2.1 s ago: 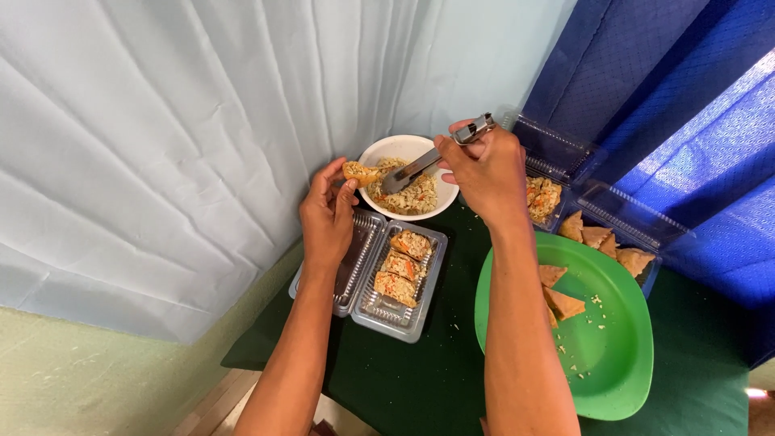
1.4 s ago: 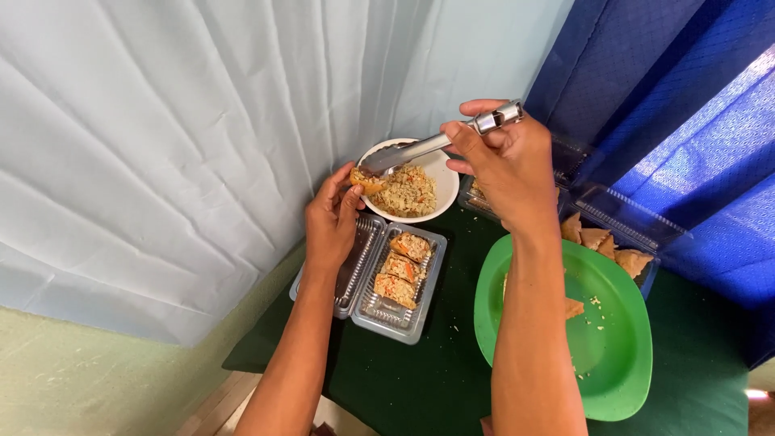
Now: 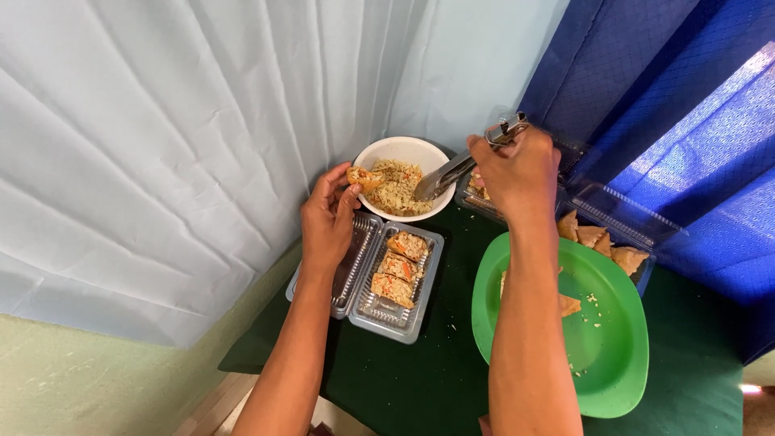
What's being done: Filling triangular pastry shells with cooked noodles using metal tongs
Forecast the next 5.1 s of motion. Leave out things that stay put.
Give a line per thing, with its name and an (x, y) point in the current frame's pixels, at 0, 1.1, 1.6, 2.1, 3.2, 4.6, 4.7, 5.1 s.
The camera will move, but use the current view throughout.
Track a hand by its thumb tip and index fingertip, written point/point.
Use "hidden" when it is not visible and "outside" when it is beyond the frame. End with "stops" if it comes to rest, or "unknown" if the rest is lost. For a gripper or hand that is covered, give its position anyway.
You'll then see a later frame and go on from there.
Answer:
metal tongs: (467, 159) (478, 150) (443, 140) (433, 146) (464, 145) (455, 148) (454, 149) (464, 147)
right hand: (479, 144)/(488, 146) (492, 134)/(500, 129) (455, 127)/(467, 110) (457, 124)/(463, 127) (474, 130)/(487, 129) (457, 135)/(476, 144) (458, 137)/(475, 144) (473, 133)/(481, 135)

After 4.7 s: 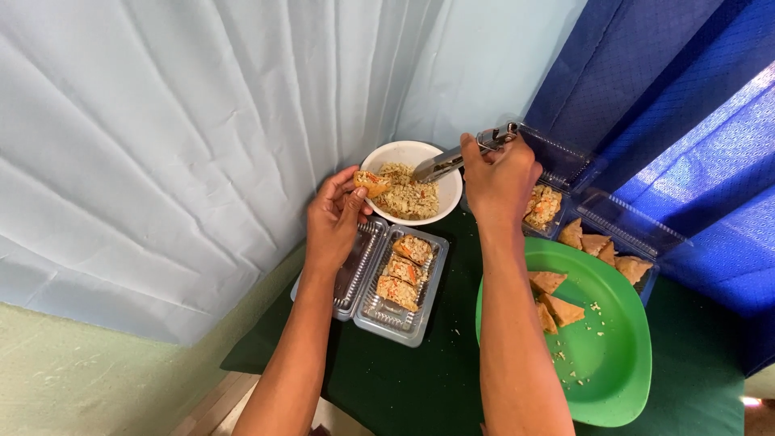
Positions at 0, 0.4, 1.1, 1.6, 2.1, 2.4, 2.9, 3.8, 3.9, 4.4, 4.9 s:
metal tongs: (463, 154) (472, 153) (481, 146) (450, 144) (452, 144) (456, 144) (461, 144) (491, 148) (485, 149) (480, 153) (486, 134)
noodle-filled triangular pastry shell: (371, 184) (370, 184) (372, 185) (370, 188) (372, 186) (370, 183) (373, 182) (402, 155) (401, 155) (395, 159) (396, 165)
left hand: (362, 188)/(356, 169) (362, 189)/(355, 169) (362, 189)/(357, 170) (362, 191)/(357, 168) (363, 191)/(358, 169) (362, 189)/(355, 169) (366, 189)/(359, 169) (392, 162)/(388, 138) (391, 163)/(387, 139) (387, 166)/(385, 141) (385, 170)/(387, 144)
right hand: (467, 142)/(483, 150) (482, 139)/(489, 141) (494, 129)/(503, 124) (466, 128)/(477, 116) (470, 124)/(479, 118) (475, 124)/(484, 118) (485, 120)/(491, 120) (505, 135)/(515, 136) (498, 135)/(509, 135) (493, 140)/(502, 135) (503, 117)/(513, 108)

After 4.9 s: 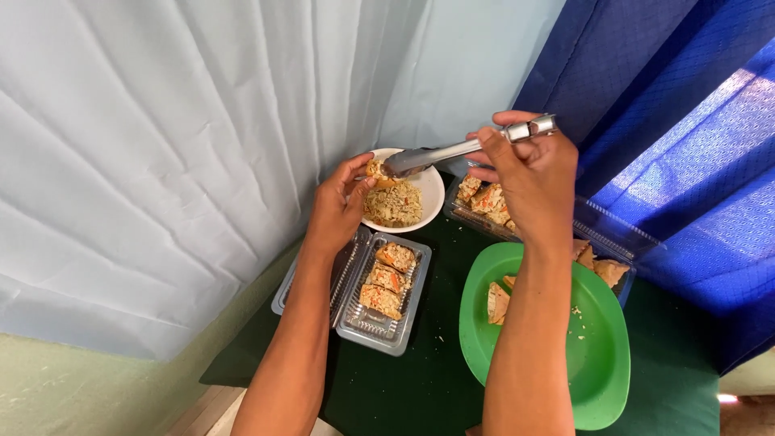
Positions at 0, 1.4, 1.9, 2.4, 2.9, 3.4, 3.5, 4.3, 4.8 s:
metal tongs: (469, 145) (454, 151) (477, 142) (476, 146) (479, 146) (462, 159) (462, 159) (464, 162) (473, 162)
left hand: (370, 180)/(373, 153) (370, 178)/(366, 153) (371, 187)/(366, 152) (374, 195)/(370, 156) (376, 199)/(378, 168) (381, 195)/(373, 154) (383, 190)/(376, 159) stops
right hand: (485, 129)/(495, 120) (488, 136)/(485, 142) (512, 124)/(512, 135) (505, 125)/(508, 130) (509, 126)/(513, 132) (492, 142)/(493, 152) (493, 142)/(493, 155) (496, 145)/(498, 156) (501, 142)/(509, 156)

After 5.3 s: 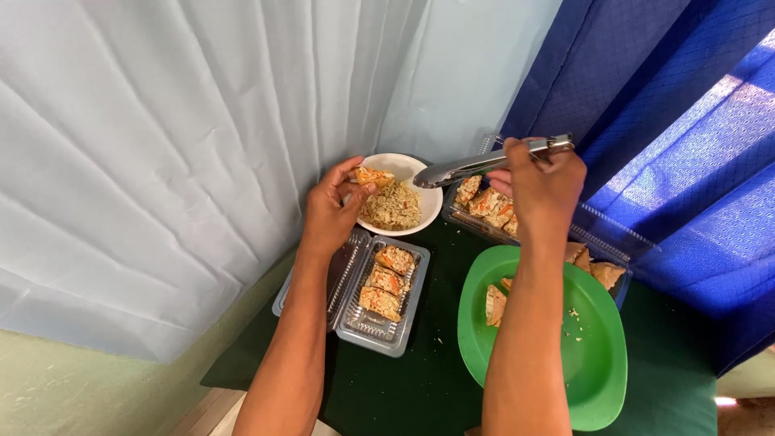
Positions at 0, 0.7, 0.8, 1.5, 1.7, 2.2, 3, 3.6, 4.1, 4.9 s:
metal tongs: (492, 161) (444, 167) (443, 168) (477, 151) (457, 152) (464, 144) (464, 163) (454, 157) (443, 168) (450, 172)
left hand: (371, 189)/(360, 159) (379, 189)/(372, 166) (379, 189)/(370, 166) (376, 193)/(366, 169) (377, 196)/(367, 170) (376, 193)/(366, 171) (374, 191)/(370, 167) (380, 196)/(367, 165) (379, 198)/(371, 174) (374, 200)/(370, 175)
right hand: (512, 143)/(519, 146) (445, 159)/(454, 151) (444, 160)/(452, 152) (494, 136)/(506, 126) (470, 138)/(482, 126) (486, 125)/(498, 121) (496, 143)/(500, 142) (491, 142)/(493, 147) (475, 151)/(477, 163) (481, 154)/(484, 167)

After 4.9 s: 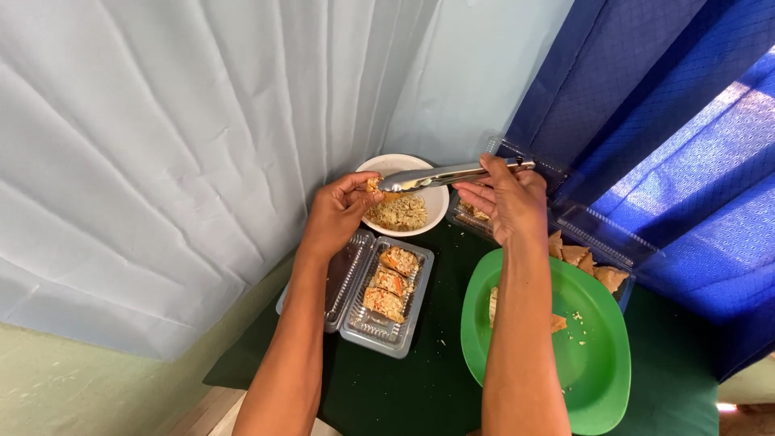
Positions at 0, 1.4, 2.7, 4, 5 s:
metal tongs: (455, 173) (471, 168) (470, 154) (461, 169) (457, 167)
noodle-filled triangular pastry shell: (383, 189) (382, 184) (378, 181) (369, 171) (370, 172)
left hand: (379, 201)/(375, 176) (378, 195)/(370, 161) (379, 194)/(371, 169) (370, 181)/(359, 159) (371, 181)/(359, 159)
right hand: (486, 156)/(489, 169) (487, 151)/(495, 153) (498, 134)/(503, 140) (475, 150)/(488, 153) (471, 149)/(480, 158)

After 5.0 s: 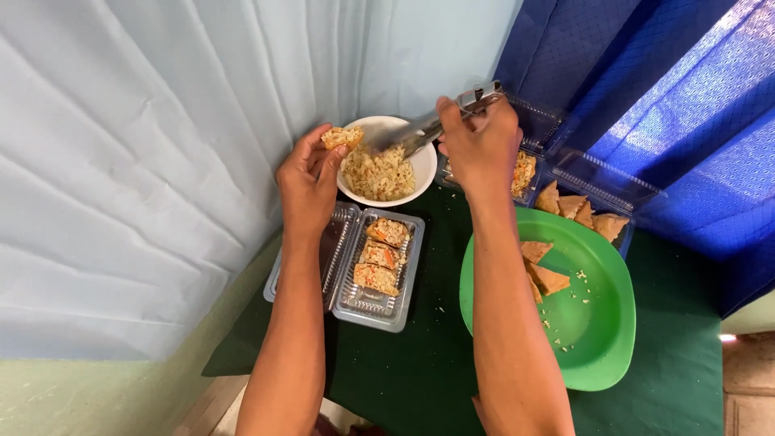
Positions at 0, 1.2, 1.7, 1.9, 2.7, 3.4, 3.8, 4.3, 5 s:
metal tongs: (434, 122) (407, 146) (408, 136) (410, 125) (429, 126) (414, 120) (421, 128) (416, 142) (447, 118)
right hand: (447, 100)/(458, 110) (415, 127)/(424, 131) (408, 121)/(417, 117) (414, 115)/(420, 105) (435, 114)/(446, 106) (421, 108)/(433, 104) (427, 113)/(436, 108) (422, 124)/(428, 122) (457, 104)/(465, 98)

